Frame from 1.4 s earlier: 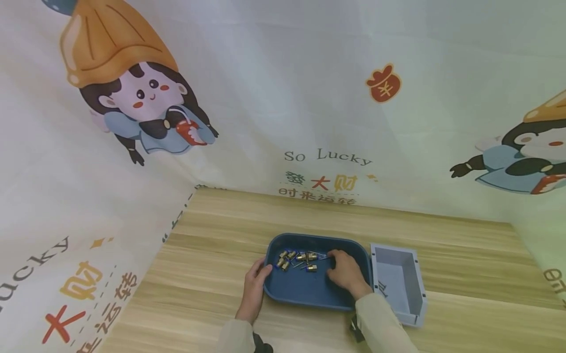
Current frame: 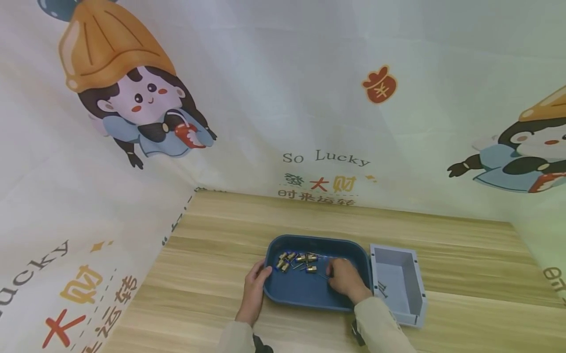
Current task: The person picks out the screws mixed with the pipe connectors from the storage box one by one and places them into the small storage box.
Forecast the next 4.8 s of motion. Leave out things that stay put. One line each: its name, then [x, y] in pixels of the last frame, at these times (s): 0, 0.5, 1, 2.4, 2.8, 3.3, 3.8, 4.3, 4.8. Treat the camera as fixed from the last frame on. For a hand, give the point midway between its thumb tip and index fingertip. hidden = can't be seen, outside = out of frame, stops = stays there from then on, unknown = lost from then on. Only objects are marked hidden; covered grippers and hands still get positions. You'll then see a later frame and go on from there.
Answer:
thin silver screw: [324, 276] [319, 283] [320, 281] [329, 280] [333, 275] [336, 275] [345, 269] [353, 265] [364, 262]
right hand: [321, 270] [315, 275] [316, 277] [325, 274] [329, 271] [333, 271] [339, 264] [347, 261] [359, 257]

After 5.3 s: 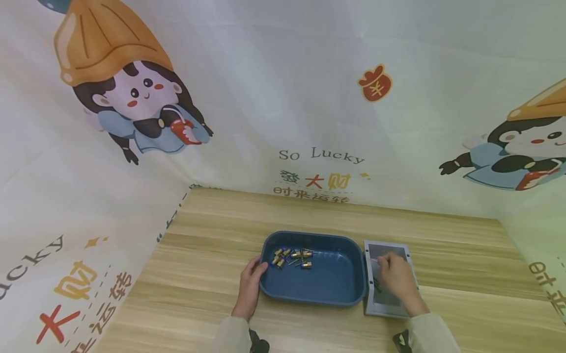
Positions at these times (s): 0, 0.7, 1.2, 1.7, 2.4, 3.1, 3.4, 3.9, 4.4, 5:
right hand: [367, 255] [369, 266] [366, 272] [366, 273] [365, 259] [348, 244] [338, 244] [325, 244] [316, 248] [311, 249]

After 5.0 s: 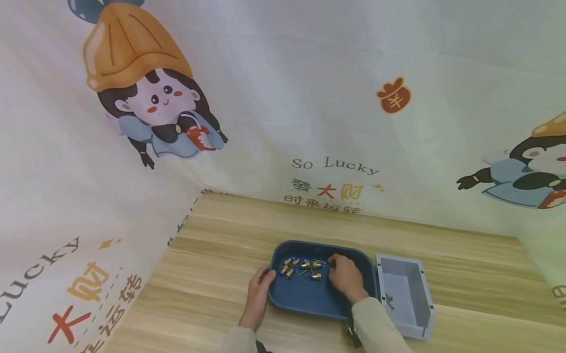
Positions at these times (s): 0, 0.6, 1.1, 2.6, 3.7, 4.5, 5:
thin silver screw: hidden hidden hidden hidden [344, 273] [352, 268] [370, 266]
right hand: [321, 259] [318, 261] [317, 263] [325, 274] [335, 268] [347, 263] [367, 260]

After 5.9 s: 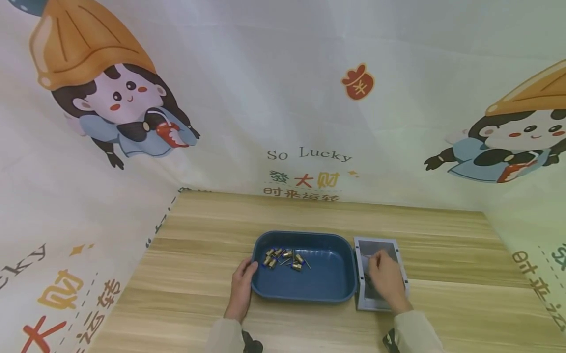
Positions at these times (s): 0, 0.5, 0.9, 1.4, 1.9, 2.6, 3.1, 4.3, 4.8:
right hand: [361, 254] [358, 261] [359, 264] [357, 269] [356, 269] [356, 256] [350, 248] [328, 249] [318, 251]

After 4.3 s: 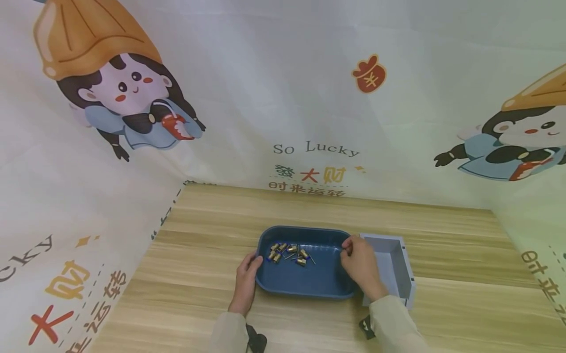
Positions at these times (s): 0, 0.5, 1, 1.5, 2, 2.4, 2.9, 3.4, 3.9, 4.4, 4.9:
right hand: [334, 246] [323, 247] [316, 251] [312, 254] [311, 257] [310, 259] [309, 260] [309, 261] [310, 259] [312, 256] [311, 254]

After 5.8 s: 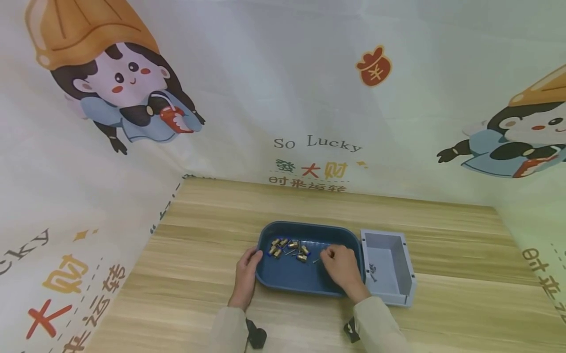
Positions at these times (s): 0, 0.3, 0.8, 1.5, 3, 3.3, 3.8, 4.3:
thin silver screw: [316, 261] [316, 258] [323, 252] [338, 250] [373, 249] [375, 252] [374, 261] [371, 265]
right hand: [318, 251] [316, 249] [321, 245] [333, 245] [364, 241] [368, 245] [366, 252] [364, 257]

